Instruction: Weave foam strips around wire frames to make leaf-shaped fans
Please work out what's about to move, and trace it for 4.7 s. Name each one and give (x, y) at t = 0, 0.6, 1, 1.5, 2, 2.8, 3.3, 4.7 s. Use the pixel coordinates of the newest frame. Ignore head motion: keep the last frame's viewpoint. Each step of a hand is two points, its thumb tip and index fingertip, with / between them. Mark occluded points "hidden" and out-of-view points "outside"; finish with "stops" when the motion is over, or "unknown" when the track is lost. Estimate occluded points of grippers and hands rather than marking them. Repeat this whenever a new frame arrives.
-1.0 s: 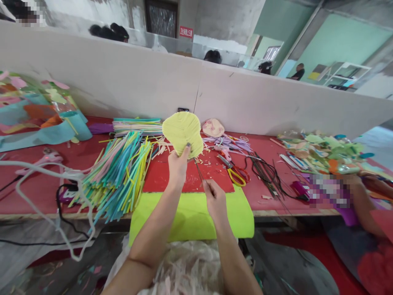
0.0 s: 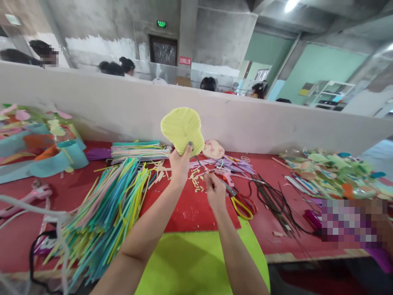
yellow woven leaf fan: (182, 131) (189, 135) (187, 137) (192, 139) (189, 138) (191, 139) stops

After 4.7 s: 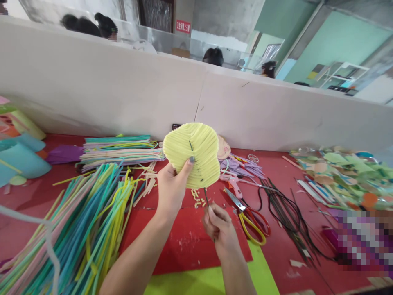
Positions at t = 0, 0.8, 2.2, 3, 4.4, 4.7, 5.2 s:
yellow woven leaf fan: (192, 153) (192, 154) (184, 154) (181, 152) (174, 152) stops
left hand: (192, 160)/(192, 159) (194, 161)/(192, 160) (184, 156)/(182, 153) (180, 154)/(180, 152) (163, 152)/(167, 150) (160, 151)/(165, 150) (159, 150)/(165, 149)
right hand: (209, 209)/(209, 222) (210, 209)/(207, 220) (205, 213)/(201, 224) (205, 213)/(199, 220) (189, 218)/(189, 232) (187, 218)/(188, 233) (186, 218)/(184, 232)

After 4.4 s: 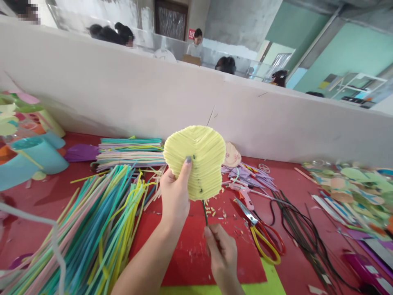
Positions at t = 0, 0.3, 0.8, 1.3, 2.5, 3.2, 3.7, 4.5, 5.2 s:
yellow woven leaf fan: (195, 161) (194, 161) (192, 161) (191, 160) (193, 155) (191, 155) (192, 156) (217, 148) (220, 147)
thin dark wire: hidden hidden hidden (205, 225) (214, 216) (211, 218) (212, 219) (224, 222) (226, 225)
left hand: (190, 161)/(191, 159) (186, 160)/(189, 158) (185, 160)/(187, 158) (187, 162)/(184, 155) (194, 161)/(190, 151) (190, 158)/(185, 150) (194, 159)/(189, 151) (218, 169)/(215, 167) (216, 169)/(213, 167)
right hand: (207, 230)/(207, 246) (205, 230)/(205, 247) (203, 230)/(201, 245) (201, 234)/(198, 247) (216, 223)/(213, 228) (214, 228)/(212, 232) (215, 228)/(212, 234) (225, 226)/(221, 232) (227, 225)/(223, 236)

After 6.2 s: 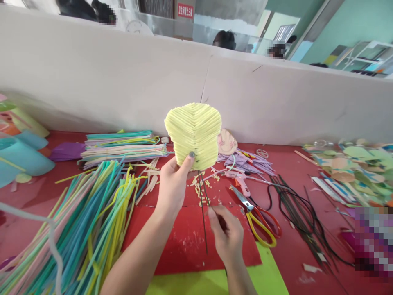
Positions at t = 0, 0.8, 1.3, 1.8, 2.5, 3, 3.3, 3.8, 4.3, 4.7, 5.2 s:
yellow woven leaf fan: (194, 136) (200, 137) (195, 135) (197, 136) (194, 135) (202, 142) (212, 138) (207, 137) (214, 138) (222, 134) (227, 135)
thin dark wire: (211, 209) (214, 212) (211, 210) (208, 210) (221, 199) (230, 215) (228, 212) (231, 214) (236, 222) (235, 216) (235, 218)
left hand: (193, 155)/(196, 152) (197, 157)/(199, 155) (194, 154)/(195, 151) (196, 155)/(196, 154) (197, 157)/(198, 154) (207, 164)/(207, 160) (199, 166)/(197, 150) (204, 171)/(210, 168) (208, 166)/(205, 172) (211, 166)/(213, 167) (218, 166)/(220, 165)
right hand: (210, 212)/(207, 218) (213, 212)/(209, 220) (210, 215)/(208, 216) (209, 213)/(205, 219) (222, 202)/(217, 198) (217, 168)/(212, 161) (221, 164)/(215, 158) (216, 170)/(213, 167) (219, 167)/(215, 166) (223, 166)/(220, 163) (225, 164)/(223, 165)

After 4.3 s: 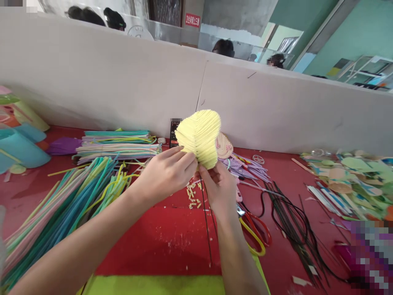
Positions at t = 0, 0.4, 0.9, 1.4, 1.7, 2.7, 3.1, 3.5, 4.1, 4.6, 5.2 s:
yellow woven leaf fan: (200, 138) (207, 134) (212, 134) (211, 138) (208, 137) (177, 125) (186, 135) (191, 141) (196, 142) (187, 141) (184, 143)
thin dark wire: (214, 221) (213, 215) (214, 217) (215, 229) (216, 227) (186, 202) (193, 208) (199, 208) (201, 214) (198, 210) (200, 207)
left hand: (191, 164)/(188, 170) (194, 164)/(196, 166) (200, 164)/(203, 164) (201, 166)/(204, 166) (203, 167)/(208, 166) (176, 150)/(180, 152) (186, 159)/(186, 157) (192, 163)/(191, 162) (191, 159)/(192, 157) (189, 158)/(190, 159) (188, 160)/(187, 164)
right hand: (202, 166)/(200, 165) (207, 165)/(205, 163) (209, 164)/(207, 164) (210, 164)/(210, 165) (211, 163)/(210, 161) (186, 187)/(187, 186) (193, 198)/(193, 203) (200, 200)/(198, 204) (200, 201)/(198, 205) (199, 201)/(195, 208) (200, 203)/(196, 197)

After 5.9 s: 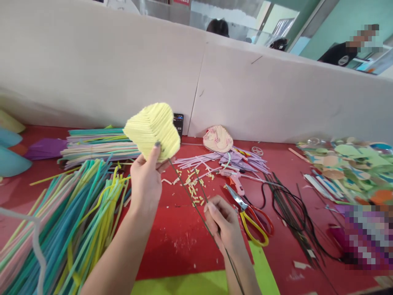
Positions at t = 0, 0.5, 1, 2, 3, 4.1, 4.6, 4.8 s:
yellow woven leaf fan: (154, 133) (171, 137) (170, 138) (174, 138) (195, 153) (161, 134) (152, 131) (154, 132)
thin dark wire: (216, 221) (217, 226) (249, 199) (250, 194) (243, 204) hidden hidden (250, 117)
left hand: (163, 147)/(163, 144) (176, 151)/(175, 148) (174, 149)/(171, 146) (178, 152)/(177, 149) (195, 164)/(192, 159) (165, 147)/(163, 143) (156, 144)/(154, 140) (158, 145)/(156, 140)
right hand: (208, 203)/(206, 212) (212, 207)/(208, 215) (248, 194)/(247, 191) (252, 195)/(252, 194) (238, 214)/(231, 206) (222, 167)/(219, 164) (225, 141)/(224, 144) (249, 121)/(245, 123)

